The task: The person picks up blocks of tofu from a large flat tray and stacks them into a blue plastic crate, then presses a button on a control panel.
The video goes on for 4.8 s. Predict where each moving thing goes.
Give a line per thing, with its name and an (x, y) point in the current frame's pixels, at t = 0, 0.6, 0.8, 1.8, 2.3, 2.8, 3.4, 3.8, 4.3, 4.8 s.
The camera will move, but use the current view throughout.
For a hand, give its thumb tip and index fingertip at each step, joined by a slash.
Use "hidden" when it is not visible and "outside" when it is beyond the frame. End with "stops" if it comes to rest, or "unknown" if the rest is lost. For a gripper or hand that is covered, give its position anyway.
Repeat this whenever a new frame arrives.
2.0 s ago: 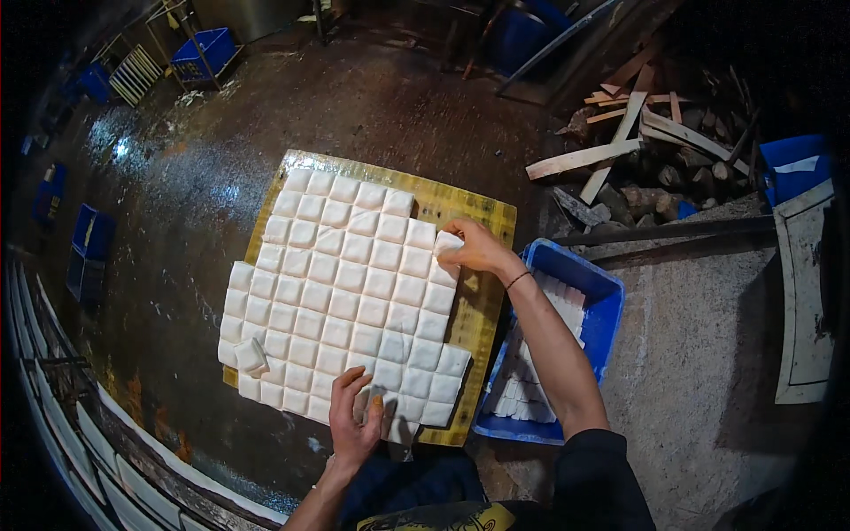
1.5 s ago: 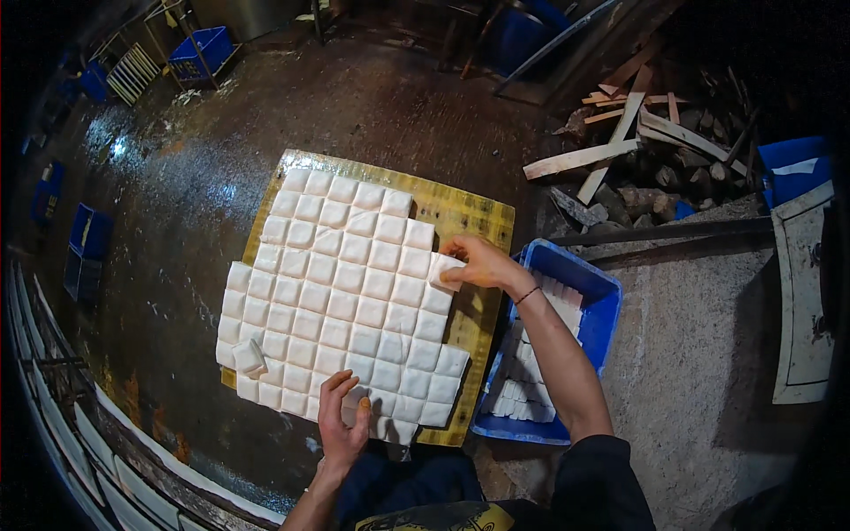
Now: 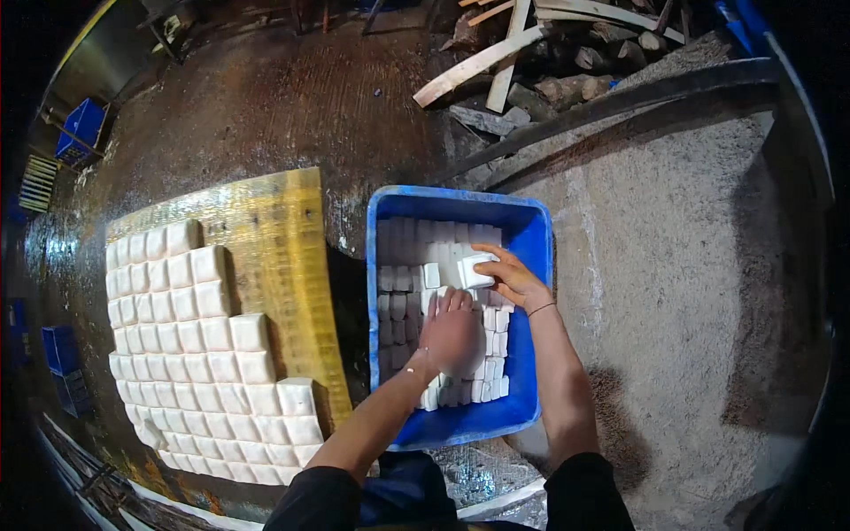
small stack of white tofu blocks: (477, 271) (464, 272) (457, 273) (457, 273) (457, 273) (457, 273) (457, 273) (457, 273) hidden hidden
small stack of white tofu blocks: (207, 263) (207, 263) (207, 263) (217, 267) (192, 229) (188, 245) (279, 209) (486, 268) (484, 278) (480, 271)
left hand: (469, 327)/(469, 300) (476, 338)/(476, 307) (480, 382)/(478, 348) unknown
right hand: (481, 266)/(474, 251) (453, 260)/(464, 255) (471, 257)/(479, 245) (224, 273)/(230, 240) (193, 238)/(201, 210) (193, 261)/(200, 220) (298, 216)/(289, 185) (487, 271)/(483, 255) (476, 268)/(480, 264) (493, 266)/(491, 258)

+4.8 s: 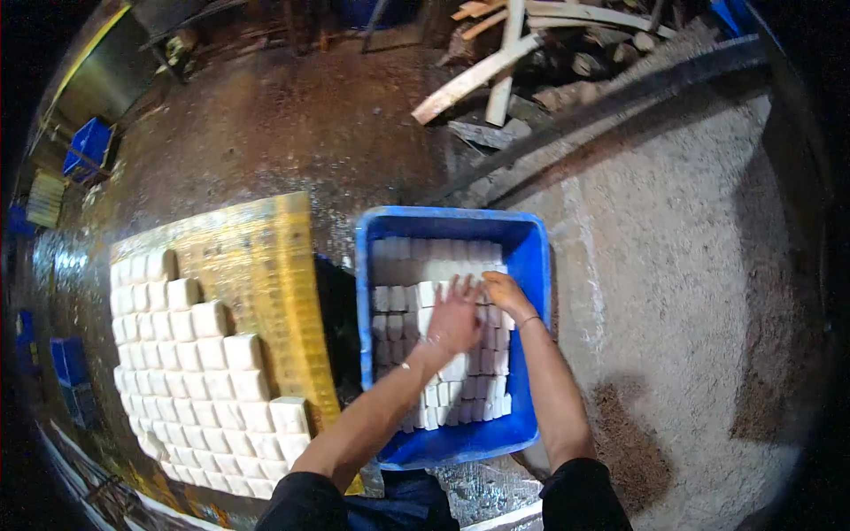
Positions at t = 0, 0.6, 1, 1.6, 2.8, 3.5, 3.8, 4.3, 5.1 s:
small stack of white tofu blocks: (242, 352) (242, 352) (246, 360) (207, 324) (224, 309) (514, 274) (511, 283) (508, 299) hidden
left hand: (485, 323)/(485, 280) (266, 452)/(246, 430) (229, 473)/(211, 455) (220, 477)/(203, 458) (246, 459)/(229, 438) (500, 298)/(488, 276) (492, 307)/(483, 286) (489, 315)/(487, 296) unknown
right hand: (494, 284)/(493, 275) (248, 331)/(249, 308) (257, 362)/(259, 327) (218, 326)/(220, 290) (234, 326)/(226, 294) (508, 282)/(502, 272) (498, 289)/(506, 274) (500, 298)/(505, 298) (528, 455)/(547, 436)

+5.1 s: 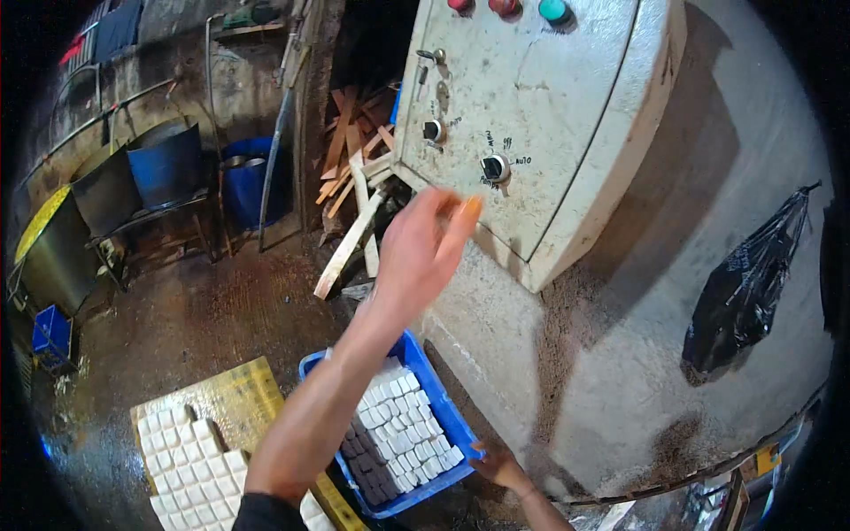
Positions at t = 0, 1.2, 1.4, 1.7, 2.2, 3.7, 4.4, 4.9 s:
small stack of white tofu blocks: (203, 429) (203, 429) (203, 429) (203, 429) (205, 433) (187, 409) (331, 390) (328, 399)
left hand: (467, 213)/(450, 208) outside/(247, 508) unknown
right hand: (465, 465)/(470, 447) (446, 442)/(439, 432) (336, 459)/(333, 443) (216, 436)/(214, 424) (203, 439)/(199, 421) (181, 416)/(180, 404) (322, 390)/(321, 387) (322, 392)/(327, 396)

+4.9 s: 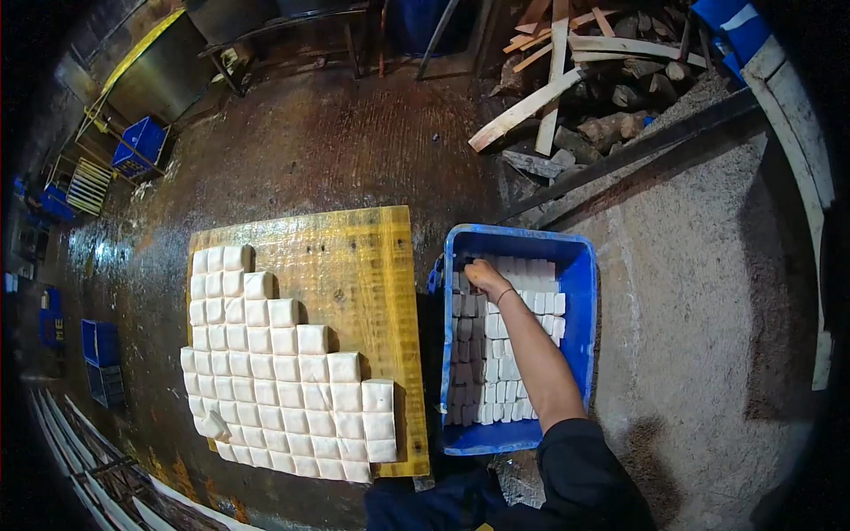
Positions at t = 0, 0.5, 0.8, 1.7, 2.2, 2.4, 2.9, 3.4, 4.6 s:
small stack of white tofu blocks: (377, 396) (377, 396) (372, 402) (380, 427) (386, 444) (405, 426) (495, 276) (500, 279) hidden
small stack of white tofu blocks: (347, 396) (347, 396) (347, 396) (347, 396) (347, 396) (347, 396) (347, 396) (347, 396) (343, 365)
left hand: outside (348, 508)/(342, 500) (353, 517)/(348, 509) (413, 476)/(411, 462) (407, 470)/(405, 459) (407, 472)/(405, 462) (349, 522)/(347, 513) outside outside/(358, 529)
right hand: (464, 271)/(466, 275) (386, 382)/(386, 359) (378, 402)/(377, 374) (387, 435)/(380, 393) (399, 456)/(382, 423) (414, 437)/(398, 408) (486, 275)/(490, 267) (493, 263)/(492, 270) (351, 367)/(350, 342)

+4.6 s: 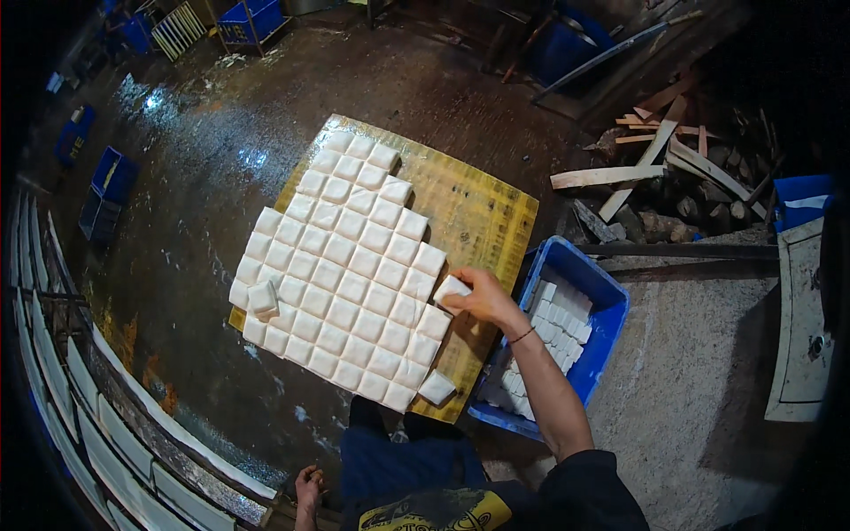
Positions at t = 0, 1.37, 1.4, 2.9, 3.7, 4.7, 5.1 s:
small stack of white tofu blocks: (452, 293) (463, 265) (478, 265) hidden hidden hidden hidden
small stack of white tofu blocks: (412, 224) (412, 224) (412, 224) (418, 224) (396, 192) (401, 198) (570, 270)
left hand: (319, 472)/(315, 466) (306, 466)/(304, 461) (304, 466)/(302, 461) (297, 453)/(295, 447) (285, 460)/(283, 455) (277, 447)/(278, 444) (281, 434)/(282, 431)
right hand: (446, 299)/(447, 280) (464, 276)/(457, 254) (484, 278)/(476, 254) (413, 226)/(424, 206) (400, 200)/(407, 188) (398, 201)/(398, 193) (579, 272)/(575, 258)

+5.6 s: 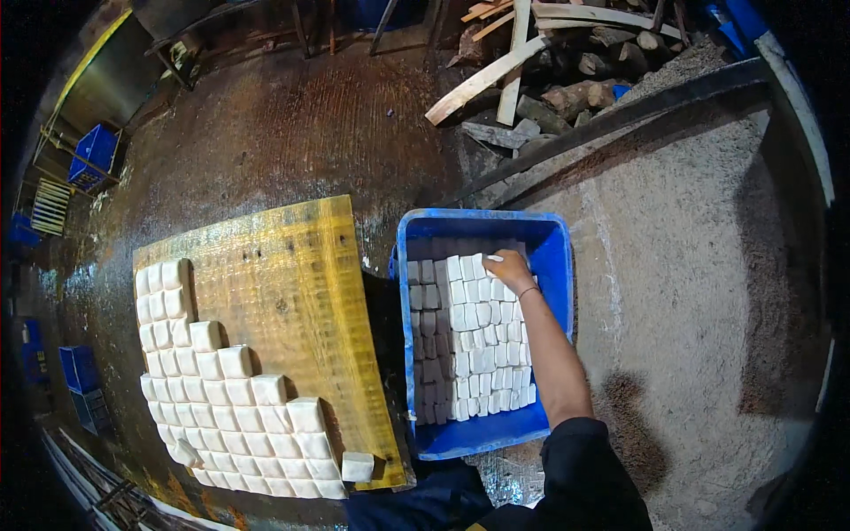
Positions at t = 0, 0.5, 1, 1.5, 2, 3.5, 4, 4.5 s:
white tofu block: (357, 466) (357, 466) (359, 467) (353, 443) (314, 412) (538, 266) (529, 262) hidden
left hand: outside/(321, 528) (330, 529)/(326, 523) (379, 504)/(378, 487) (329, 514)/(326, 504) outside outside outside outside
right hand: (490, 261)/(501, 251) (503, 247)/(508, 240) (365, 460)/(360, 434) (353, 442)/(353, 411) (323, 415)/(313, 376) (531, 262)/(532, 259) (521, 260)/(517, 246) (214, 333)/(215, 304)

